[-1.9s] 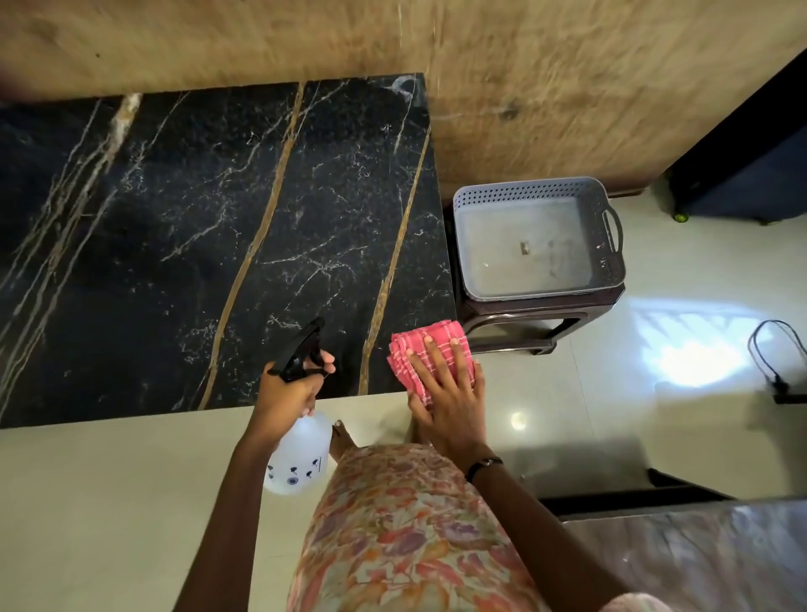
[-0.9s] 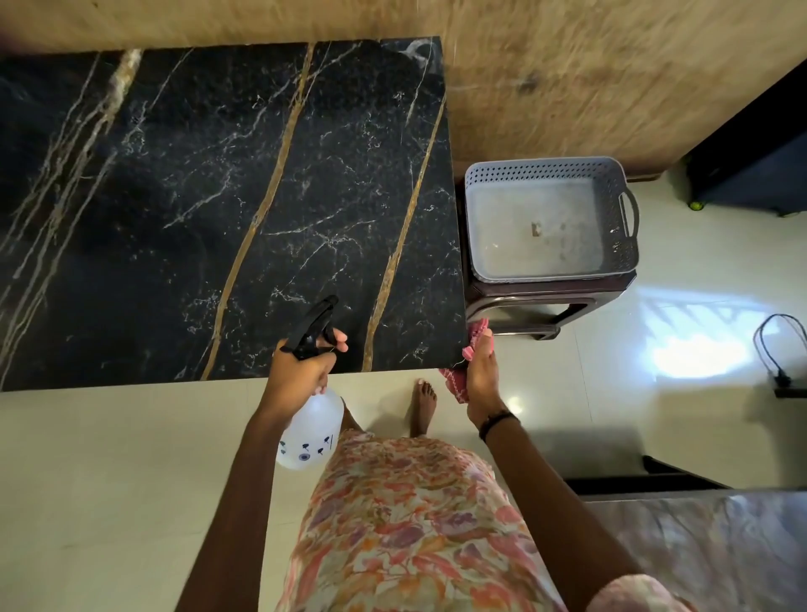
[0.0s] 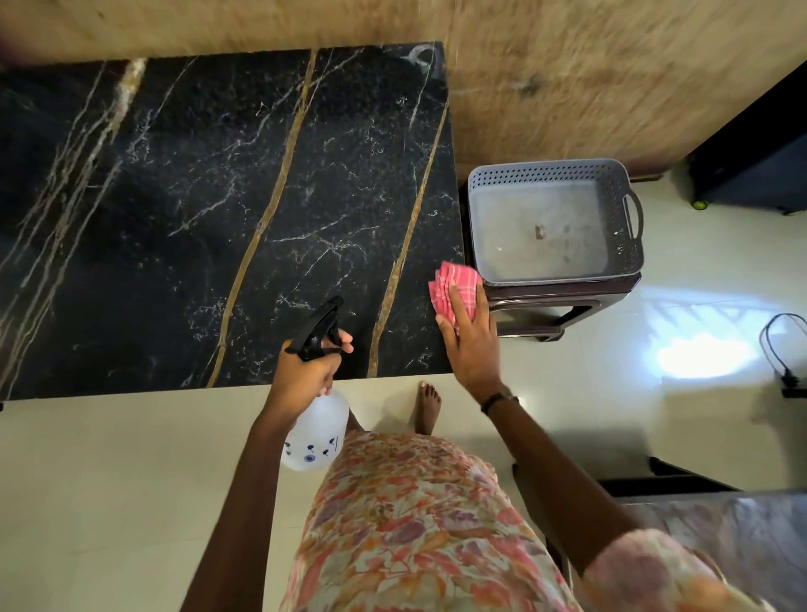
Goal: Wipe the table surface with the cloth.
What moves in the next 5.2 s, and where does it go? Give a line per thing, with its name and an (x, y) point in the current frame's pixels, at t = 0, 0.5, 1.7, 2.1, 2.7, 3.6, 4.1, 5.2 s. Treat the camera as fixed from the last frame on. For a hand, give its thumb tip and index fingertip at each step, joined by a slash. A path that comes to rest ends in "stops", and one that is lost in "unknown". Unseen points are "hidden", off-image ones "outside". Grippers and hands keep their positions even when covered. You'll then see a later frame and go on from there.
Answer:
pink checked cloth: (455, 294) (433, 332) (417, 131) (422, 50) (435, 112) (349, 48) (240, 55) (6, 72)
white spray bottle with black trigger: (317, 401) (293, 393) (296, 186) (309, 116) (304, 133) (249, 147) (97, 156) outside
left hand: (329, 363)/(347, 344) (313, 357)/(332, 339) (318, 163)/(335, 147) (331, 94)/(345, 74) (323, 110)/(339, 94) (265, 125)/(279, 103) (116, 129)/(127, 108) outside
right hand: (441, 317)/(454, 288) (410, 367)/(410, 337) (398, 142)/(415, 119) (406, 53)/(431, 32) (424, 110)/(457, 105) (328, 61)/(341, 39) (212, 71)/(230, 54) outside

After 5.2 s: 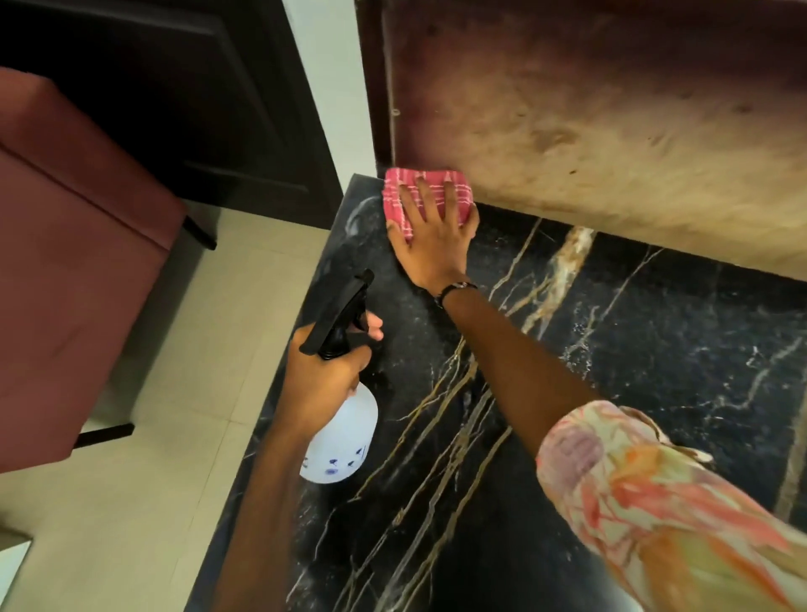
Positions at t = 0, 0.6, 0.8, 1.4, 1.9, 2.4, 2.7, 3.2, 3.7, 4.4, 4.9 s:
pink checked cloth: (427, 201) (356, 184) (337, 185) (316, 269) (325, 254) (220, 519) (258, 441) (196, 595) outside outside (644, 599)
white spray bottle with black trigger: (338, 400) (287, 433) (267, 458) (199, 558) outside outside outside outside outside outside outside
left hand: (356, 353)/(378, 326) (310, 385)/(326, 356) (290, 406)/(306, 374) (220, 492)/(226, 462) (178, 560)/(185, 520) outside outside outside outside outside outside
right hand: (394, 225)/(405, 187) (328, 216)/(336, 182) (320, 207)/(339, 182) (308, 307)/(299, 269) (292, 299)/(308, 276) (219, 584)/(204, 533) (242, 500)/(236, 455) outside outside outside outside/(612, 578)

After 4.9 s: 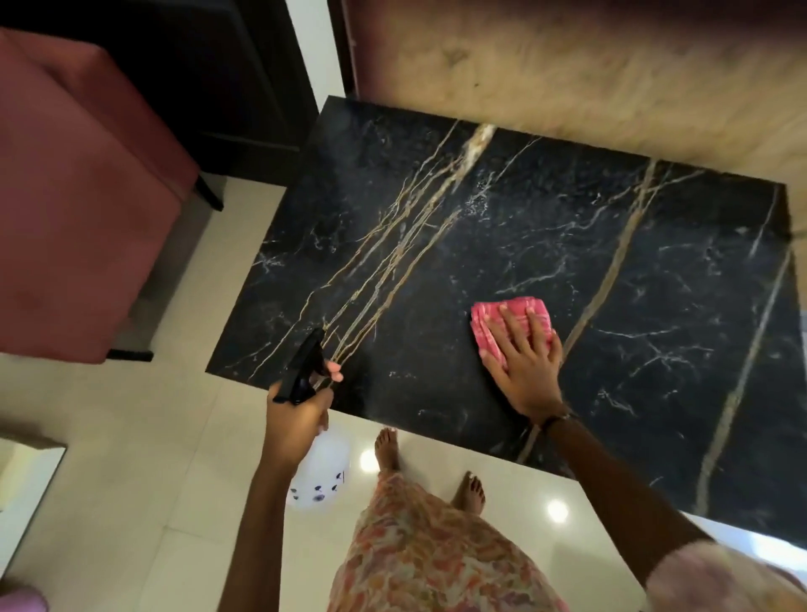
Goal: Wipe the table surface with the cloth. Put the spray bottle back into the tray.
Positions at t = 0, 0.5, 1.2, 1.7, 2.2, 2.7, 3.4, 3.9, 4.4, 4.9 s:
pink checked cloth: (511, 331) (289, 287) (349, 301) (341, 343) (342, 347) (342, 347) (342, 347) (342, 347) hidden hidden
white spray bottle with black trigger: (313, 439) (255, 384) (254, 314) (261, 321) (252, 332) (251, 330) (443, 359) (774, 458) outside outside
left hand: (327, 388)/(326, 380) (266, 350)/(264, 356) (266, 282)/(271, 264) (266, 302)/(255, 292) (270, 344)/(247, 320) (252, 351)/(235, 324) (412, 357)/(415, 358) (737, 440)/(712, 440) outside outside
right hand: (486, 352)/(491, 321) (276, 323)/(271, 304) (324, 336)/(333, 306) (321, 387)/(325, 345) (252, 351)/(251, 304) (245, 332)/(250, 306) (445, 371)/(444, 330) (800, 470)/outside outside outside

